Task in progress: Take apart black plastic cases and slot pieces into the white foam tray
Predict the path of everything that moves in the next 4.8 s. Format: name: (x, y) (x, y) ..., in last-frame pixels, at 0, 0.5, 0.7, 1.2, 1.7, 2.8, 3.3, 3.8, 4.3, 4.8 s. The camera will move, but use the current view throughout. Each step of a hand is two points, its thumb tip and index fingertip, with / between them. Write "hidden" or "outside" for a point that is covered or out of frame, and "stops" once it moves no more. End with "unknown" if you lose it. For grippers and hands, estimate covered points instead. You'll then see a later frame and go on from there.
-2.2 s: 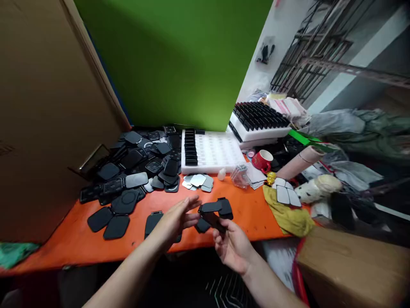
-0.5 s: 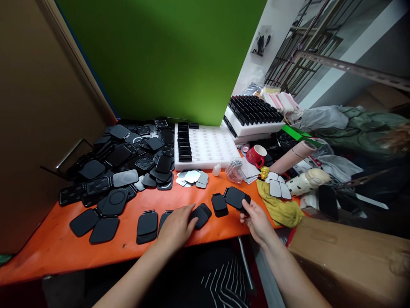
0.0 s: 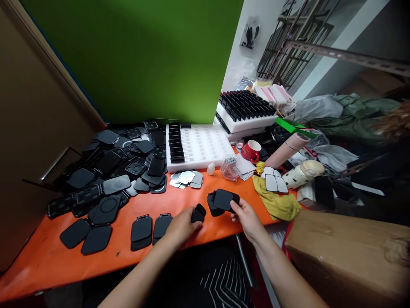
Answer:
black folding plastic case: (225, 200) (208, 168) (196, 137) (183, 127) stops
black folding plastic case: (198, 214) (174, 194) (167, 185) (157, 162) (149, 160) (157, 219) (167, 215) (159, 228) (161, 231) (163, 229)
left hand: (200, 222)/(197, 213) (182, 195)/(183, 191) (176, 188)/(177, 186) (162, 174)/(165, 174) (151, 168)/(163, 166) (162, 205)/(173, 193) (158, 208)/(178, 205) (154, 211)/(169, 198) (160, 213)/(173, 201) (167, 215)/(175, 202)
right hand: (232, 202)/(228, 202) (214, 166)/(210, 167) (201, 137)/(201, 139) (185, 125)/(185, 126) (184, 128)/(183, 124) (186, 210)/(180, 201) (190, 202)/(192, 202) (184, 216)/(179, 208) (183, 216)/(179, 211) (184, 216)/(181, 213)

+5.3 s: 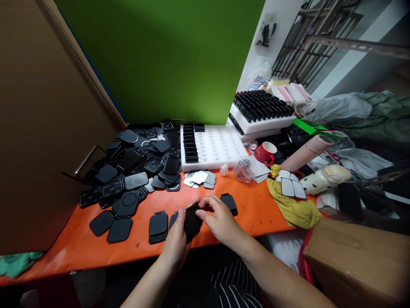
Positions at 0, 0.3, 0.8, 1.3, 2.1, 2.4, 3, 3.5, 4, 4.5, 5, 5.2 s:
black folding plastic case: (192, 222) (193, 220) (191, 223) (190, 224) (191, 223) (192, 224) (189, 223) (183, 221) (185, 225) (187, 229) stops
thin black cover pad: hidden hidden (191, 227) (190, 227) (191, 226) (191, 228) (187, 236) (179, 260) (193, 219) (188, 226) stops
left hand: (185, 208)/(193, 197) (186, 208)/(196, 200) (183, 206)/(195, 198) (182, 208)/(195, 200) (186, 210)/(196, 202) (187, 211)/(197, 205) (183, 209)/(193, 204) (175, 205)/(185, 199) (176, 208)/(188, 200) (181, 212)/(193, 206) stops
right hand: (199, 212)/(201, 211) (199, 212)/(202, 212) (199, 219)/(197, 220) (199, 217)/(196, 218) (199, 231)/(195, 231) (199, 237)/(195, 237) (197, 247)/(191, 248) (193, 269)/(185, 273) (196, 215)/(197, 210) (190, 216)/(190, 213) (192, 224)/(192, 215) (193, 225)/(192, 215)

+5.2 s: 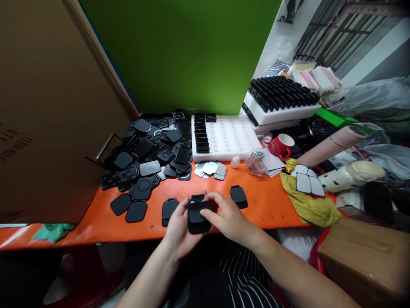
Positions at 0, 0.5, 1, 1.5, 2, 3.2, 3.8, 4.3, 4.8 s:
left hand: (193, 199)/(204, 193) (193, 200)/(204, 193) (193, 200)/(204, 194) (193, 200)/(205, 194) (193, 199)/(205, 193) (195, 199)/(207, 193) (195, 197)/(207, 192) (201, 201)/(198, 188) (184, 197)/(198, 189)
right hand: (205, 212)/(204, 203) (204, 212)/(203, 205) (205, 211)/(203, 203) (205, 212)/(203, 203) (205, 211)/(202, 204) (204, 209)/(203, 204) (205, 207)/(204, 203) (203, 204)/(207, 196) (207, 185)/(202, 198)

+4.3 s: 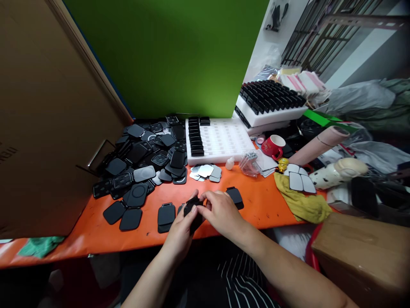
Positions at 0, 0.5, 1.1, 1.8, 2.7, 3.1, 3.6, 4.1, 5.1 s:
black folding plastic case: (193, 214) (192, 218) (190, 216) (191, 216) (186, 214) (186, 213) (196, 211) (194, 205) (197, 209)
left hand: (196, 205)/(193, 192) (180, 201)/(193, 193) (181, 201)/(192, 191) (183, 203)/(191, 194) (177, 199)/(186, 190) (177, 199)/(185, 189) (195, 206)/(196, 200) (194, 203)/(195, 199) (185, 199)/(194, 199)
right hand: (198, 207)/(202, 199) (202, 189)/(197, 201) (201, 208)/(194, 201) (196, 203)/(198, 207) (190, 201)/(188, 202) (181, 220)/(186, 198) (199, 190)/(200, 201) (205, 204)/(199, 208) (208, 191)/(205, 202)

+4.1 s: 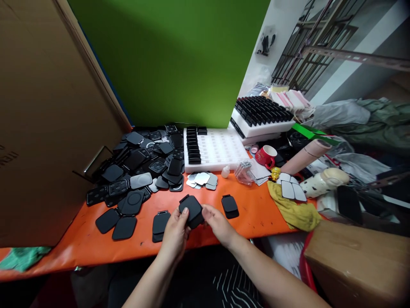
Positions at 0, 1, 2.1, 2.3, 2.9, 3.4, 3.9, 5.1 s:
black folding plastic case: (192, 211) (194, 216) (200, 132) (199, 133) (202, 134) (202, 134) (202, 134) hidden
black folding plastic case: (230, 206) (230, 206) (230, 206) (230, 206) (228, 207) (217, 205) (211, 135) (201, 131)
black folding plastic case: hidden (182, 231) (182, 231) (182, 231) (182, 231) (183, 227) (187, 200) (191, 181)
left hand: (191, 209)/(192, 206) (183, 205)/(191, 206) (181, 191)/(177, 198) (181, 191)/(177, 198) (183, 190)/(181, 196) (181, 236)/(188, 208) (188, 192)/(186, 190) (183, 177)/(183, 176)
right hand: (201, 211)/(196, 214) (205, 197)/(201, 209) (201, 129)/(201, 132) (199, 134)/(200, 136) (222, 196)/(230, 194) (222, 211)/(222, 205) (213, 137)/(213, 137) (197, 173)/(195, 174)

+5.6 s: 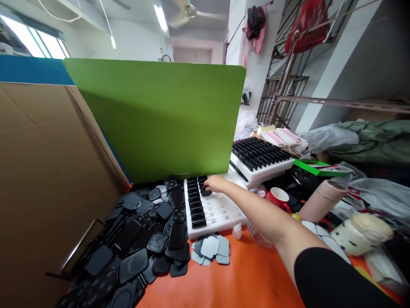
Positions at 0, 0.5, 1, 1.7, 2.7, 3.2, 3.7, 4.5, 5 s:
black folding plastic case: hidden (192, 273) (209, 194) (205, 197) (210, 203) stops
open black hinged case: (122, 299) (122, 299) (122, 299) (122, 299) outside outside outside outside outside
right hand: (208, 190)/(207, 190) (207, 197)/(207, 195) (213, 198)/(213, 198) (209, 201)/(209, 199) outside outside outside unknown

